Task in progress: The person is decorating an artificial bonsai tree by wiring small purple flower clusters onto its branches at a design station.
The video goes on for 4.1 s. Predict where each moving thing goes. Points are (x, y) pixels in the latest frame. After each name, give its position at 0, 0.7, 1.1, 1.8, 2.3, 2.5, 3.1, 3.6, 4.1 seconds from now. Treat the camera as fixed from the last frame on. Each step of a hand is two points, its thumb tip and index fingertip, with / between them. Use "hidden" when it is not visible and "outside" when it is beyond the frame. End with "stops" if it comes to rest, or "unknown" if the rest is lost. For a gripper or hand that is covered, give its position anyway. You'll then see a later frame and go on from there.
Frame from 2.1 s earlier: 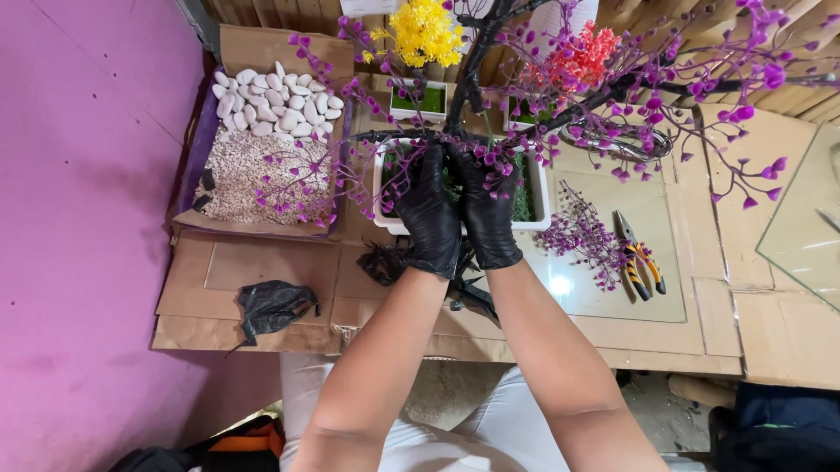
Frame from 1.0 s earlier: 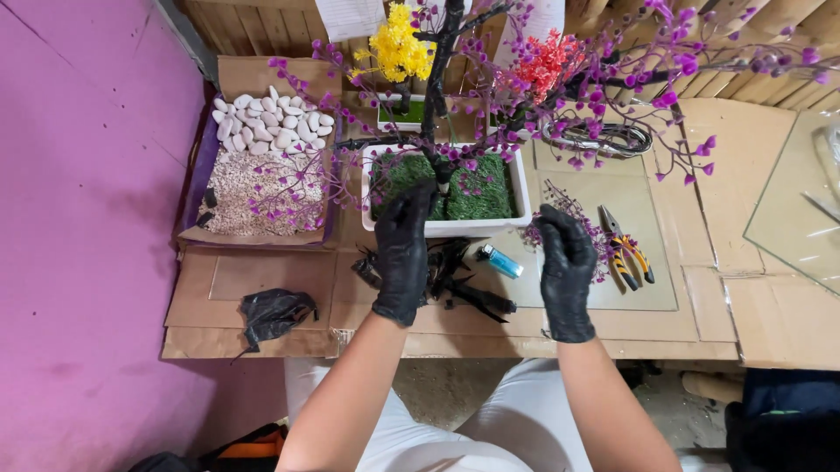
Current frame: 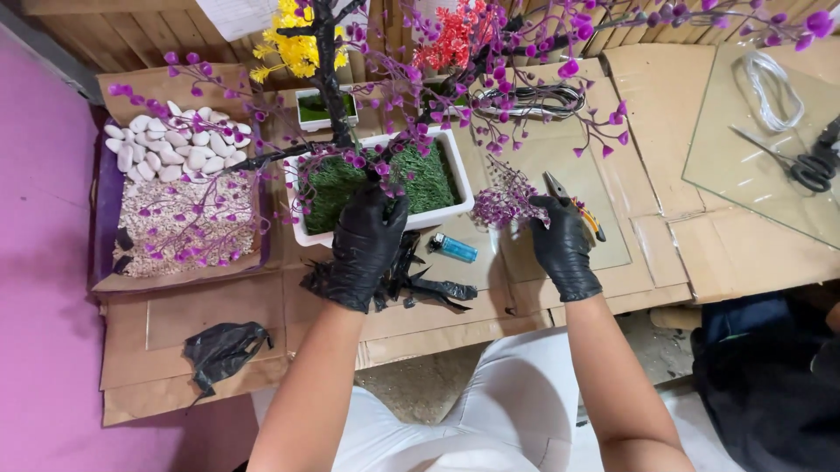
purple flower sprig: hidden (507, 183) (527, 154) (504, 234) (455, 271) (450, 265) (414, 231) (448, 205) (440, 104)
left hand: (406, 195)/(400, 189) (405, 190)/(395, 189) (407, 191)/(397, 191) (483, 243)/(485, 224) (426, 269)/(430, 261) (411, 275)/(407, 265) (399, 258)/(391, 242) (337, 257)/(340, 237) (365, 195)/(353, 171)
right hand: (532, 218)/(531, 198) (502, 210)/(505, 207) (550, 172)/(552, 168) (525, 228)/(524, 218) (528, 293)/(520, 290) (425, 305)/(429, 280) (404, 244)/(411, 242) (447, 216)/(461, 204) (411, 90)/(422, 73)

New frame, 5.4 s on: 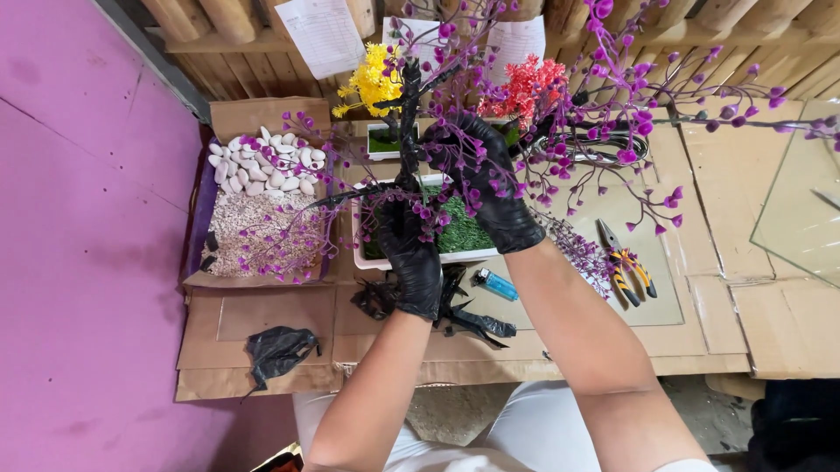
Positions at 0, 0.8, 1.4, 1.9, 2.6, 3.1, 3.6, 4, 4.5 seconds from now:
left hand: (400, 208)/(387, 195) (394, 200)/(392, 191) (406, 220)/(388, 198) (325, 271)/(318, 265) (359, 220)/(354, 207) (367, 219)/(360, 205) (368, 219)/(357, 206) (361, 233)/(351, 224) (379, 255)/(367, 250)
right hand: (449, 149)/(448, 115) (454, 159)/(456, 134) (480, 183)/(477, 162) (520, 245)/(526, 233) (515, 249)/(517, 237) (513, 244)/(516, 233) (521, 212)/(521, 202) (518, 188)/(515, 179) (505, 157)/(507, 154)

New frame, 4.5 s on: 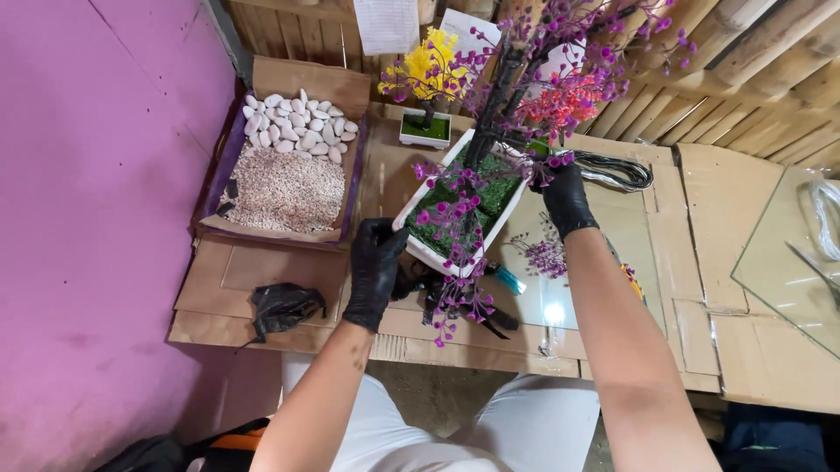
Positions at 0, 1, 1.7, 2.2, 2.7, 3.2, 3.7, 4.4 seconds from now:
left hand: (408, 225)/(395, 219) (417, 180)/(409, 192) (439, 148)/(435, 144) (411, 139)/(414, 130) (421, 166)/(403, 152) (416, 193)/(392, 180) (421, 211)/(389, 201) (420, 221)/(389, 210)
right hand: (533, 160)/(533, 158) (539, 218)/(537, 220) (507, 263)/(509, 256) (530, 250)/(529, 239) (555, 214)/(553, 205) (546, 190)/(545, 183) (542, 178)/(540, 168) (534, 169)/(533, 159)

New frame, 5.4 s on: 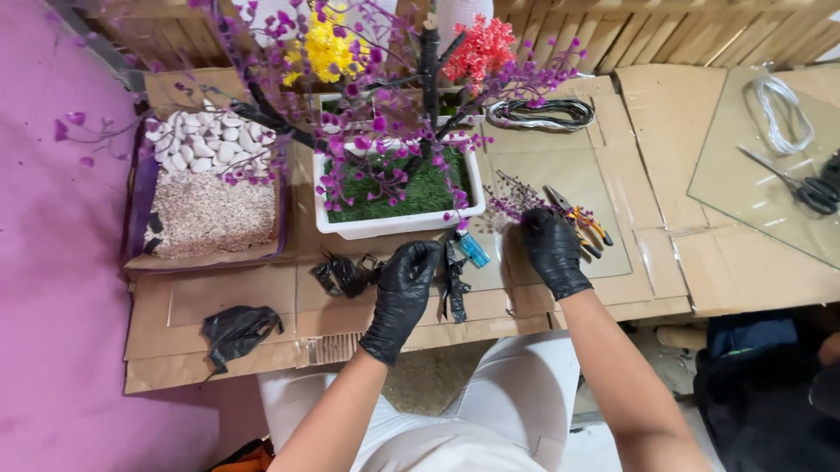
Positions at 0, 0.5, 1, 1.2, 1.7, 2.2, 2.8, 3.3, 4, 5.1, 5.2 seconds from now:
purple flower sprig: hidden hidden hidden hidden hidden (552, 243) (545, 181) (554, 155) (542, 157) (574, 156) (579, 157)
left hand: (440, 249)/(436, 247) (509, 207)/(502, 216) (523, 229)/(509, 192) (516, 207)/(515, 175) (503, 186)/(504, 188) (501, 191)/(502, 196) (547, 178)/(540, 166) (536, 183)/(536, 191) (523, 170)/(533, 182) (554, 171)/(574, 159) (558, 168)/(579, 160)
right hand: (521, 225)/(522, 218) (509, 234)/(508, 227) (518, 187)/(521, 177) (513, 190)/(515, 182) (512, 189)/(510, 182) (517, 205)/(516, 198) (545, 154)/(551, 150) (568, 129)/(583, 129) (567, 142)/(573, 132) (599, 139)/(578, 135) (607, 149)/(577, 138)

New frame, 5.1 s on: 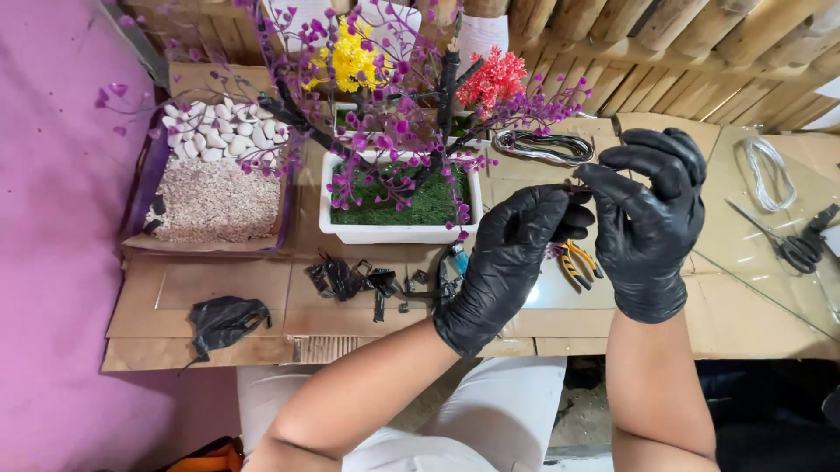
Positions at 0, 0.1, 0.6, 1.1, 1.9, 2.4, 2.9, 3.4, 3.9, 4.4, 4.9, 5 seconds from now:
purple flower sprig: (577, 191) (583, 193) (649, 118) (622, 114) (454, 121) (466, 133) (470, 122) (449, 128) (468, 141) (460, 137) (447, 158) (447, 158)
left hand: (558, 204)/(577, 195) (562, 201)/(582, 196) (518, 172)/(523, 154) (486, 148)/(488, 120) (432, 141)/(414, 117) (435, 142)/(414, 117) (445, 134)/(420, 110) (397, 134)/(390, 125) (452, 149)/(421, 119) (421, 135)/(421, 102) (399, 244)/(392, 209) (400, 287)/(402, 261)
right hand: (602, 178)/(583, 173) (610, 189)/(583, 175) (560, 198)/(572, 156) (508, 135)/(530, 123) (443, 96)/(448, 80) (448, 108)/(460, 92) (428, 103)/(440, 89) (426, 113)/(440, 85) (433, 128)/(435, 99) (455, 108)/(441, 94) (599, 181)/(586, 176) (592, 210)/(575, 209)

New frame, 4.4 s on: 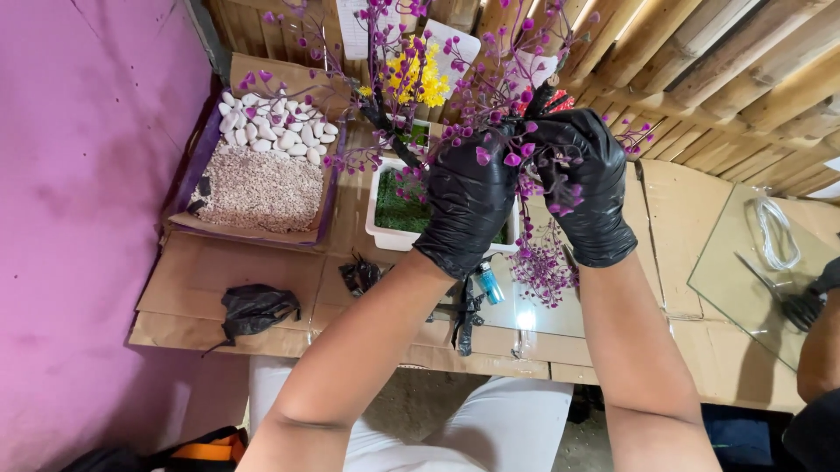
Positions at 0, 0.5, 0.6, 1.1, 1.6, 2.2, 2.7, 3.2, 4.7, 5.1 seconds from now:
purple flower sprig: (538, 163) (531, 179) stops
purple flower sprig: hidden hidden hidden hidden hidden (574, 250) (606, 226) (647, 193) (602, 240) (607, 238)
left hand: (496, 155)/(504, 125) (513, 252)/(520, 220) (502, 292)/(511, 268) (544, 280)/(547, 261) (529, 271)/(533, 256) (563, 241)/(559, 241) (545, 236)/(545, 237) (557, 240)/(530, 218) (586, 257)/(595, 227) (588, 245)/(591, 233)
right hand: (542, 135)/(534, 121) (688, 218)/(674, 213) (671, 244)/(652, 241) (537, 266)/(544, 241) (537, 261)/(539, 253) (576, 237)/(578, 226) (658, 219)/(658, 219) (690, 219)/(688, 223) (599, 243)/(599, 243) (615, 238)/(615, 239)

